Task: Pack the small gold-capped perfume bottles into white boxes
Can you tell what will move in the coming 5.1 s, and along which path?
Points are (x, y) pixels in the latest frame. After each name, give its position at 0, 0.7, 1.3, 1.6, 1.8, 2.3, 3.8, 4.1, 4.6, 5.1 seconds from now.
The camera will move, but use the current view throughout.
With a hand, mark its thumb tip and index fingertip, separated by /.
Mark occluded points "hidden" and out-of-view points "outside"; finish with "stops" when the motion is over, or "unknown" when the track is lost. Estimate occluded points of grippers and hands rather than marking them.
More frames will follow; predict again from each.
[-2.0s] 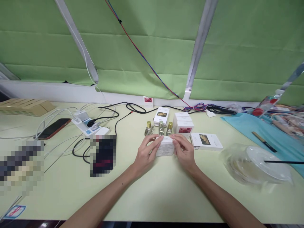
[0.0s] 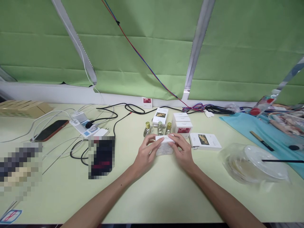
white perfume box with picture: (164, 145) (164, 145) (169, 147) (168, 146) (168, 145) (168, 146) (169, 146) (176, 141) (181, 136) (181, 135)
left hand: (157, 146)/(164, 139) (159, 147)/(164, 140) (159, 151)/(161, 142) (162, 151)/(160, 140) (164, 152)/(159, 136) (168, 155)/(163, 138) (167, 153)/(163, 139) stops
right hand: (171, 142)/(167, 137) (172, 142)/(167, 136) (175, 142)/(170, 133) (166, 152)/(166, 135) (165, 151)/(166, 135) (172, 147)/(169, 134) (168, 149)/(168, 137) (175, 144)/(174, 133) (182, 137)/(181, 127) (182, 136)/(181, 126)

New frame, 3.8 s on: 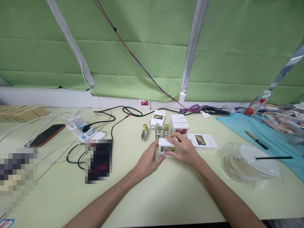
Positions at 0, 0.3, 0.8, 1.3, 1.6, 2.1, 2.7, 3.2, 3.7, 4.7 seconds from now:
white perfume box with picture: (167, 148) (174, 143) (178, 137) (178, 136) (178, 136) (179, 135) stops
white perfume box with picture: (203, 141) (203, 141) (203, 141) (203, 141) (203, 141) (203, 141) (203, 141) (202, 142) (199, 146) (170, 169)
left hand: (165, 155)/(161, 141) (162, 152)/(160, 141) (162, 153)/(161, 142) (163, 154)/(162, 143) (163, 154)/(162, 145) (163, 154)/(162, 145) (164, 155)/(163, 146) (164, 155)/(163, 146) (164, 155)/(163, 146) (167, 157)/(167, 150)
right hand: (166, 151)/(165, 138) (173, 145)/(172, 134) (179, 138)/(178, 129) (179, 137)/(178, 127) (180, 137)/(177, 127) (179, 136)/(178, 125) (189, 130)/(189, 122) (194, 133)/(193, 130) (192, 136)/(193, 139) (175, 152)/(177, 156)

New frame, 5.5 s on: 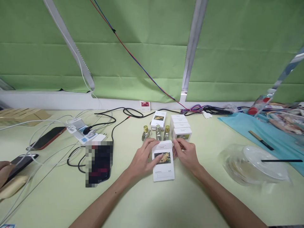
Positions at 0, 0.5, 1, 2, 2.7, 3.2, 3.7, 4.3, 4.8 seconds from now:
white perfume box with picture: (163, 161) (164, 154) (162, 154) (162, 159) (150, 164) (147, 172) (147, 172) (149, 177) (150, 178)
left hand: (160, 154)/(161, 143) (156, 154)/(158, 149) (159, 154)/(155, 152) (157, 151)/(157, 148) (152, 151)/(155, 146) (148, 152)/(154, 148) (160, 171)/(163, 153) (160, 175)/(161, 166) (162, 178)/(163, 168)
right hand: (173, 141)/(173, 148) (174, 144)/(172, 141) (176, 144)/(172, 142) (174, 145)/(172, 148) (167, 157)/(174, 164) (163, 162)/(171, 167) (165, 161)/(171, 167) (157, 140)/(152, 134) (148, 132)/(141, 129)

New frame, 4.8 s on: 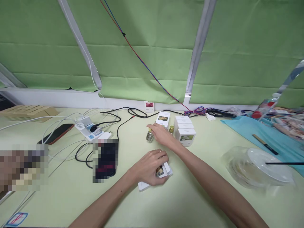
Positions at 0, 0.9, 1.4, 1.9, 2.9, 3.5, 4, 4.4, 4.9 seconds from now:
white perfume box with picture: (155, 175) (156, 176) (156, 171) (157, 164) (156, 157) (155, 156) (155, 155) (156, 151) (158, 147)
round gold-capped perfume bottle: (151, 135) (152, 139) (167, 143) (172, 143) (171, 144) (172, 143) stops
left hand: (166, 176)/(167, 166) (167, 178)/(166, 169) (165, 171)/(166, 163) (166, 165)/(165, 156) (167, 162)/(165, 154) (163, 163)/(163, 153) (162, 160)/(163, 150) (165, 156)/(162, 145) (165, 153)/(161, 141)
right hand: (153, 131)/(146, 128) (153, 142)/(152, 136) (169, 147)/(167, 135) (172, 146)/(171, 134) (173, 148)/(171, 135) stops

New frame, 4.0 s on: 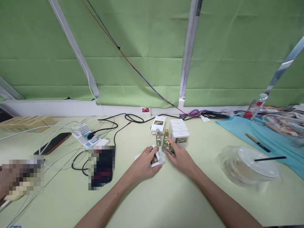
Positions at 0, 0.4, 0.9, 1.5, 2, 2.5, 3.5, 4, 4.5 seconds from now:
white perfume box with picture: (151, 159) (151, 155) (153, 151) (153, 153) (154, 157) stops
round gold-capped perfume bottle: (168, 147) (168, 147) (169, 146) (170, 146) (169, 148) (168, 151) (168, 152) stops
left hand: (158, 164)/(159, 153) (161, 160)/(158, 149) (161, 156)/(157, 145) (161, 157)/(157, 145) (162, 163)/(161, 149) (164, 164)/(162, 150) stops
right hand: (168, 152)/(166, 138) (169, 151)/(167, 138) (170, 151)/(168, 138) (171, 148)/(173, 135) (170, 147)/(176, 137) (168, 150)/(174, 140) (167, 149)/(174, 145) (169, 147)/(173, 146) (173, 144)/(173, 147)

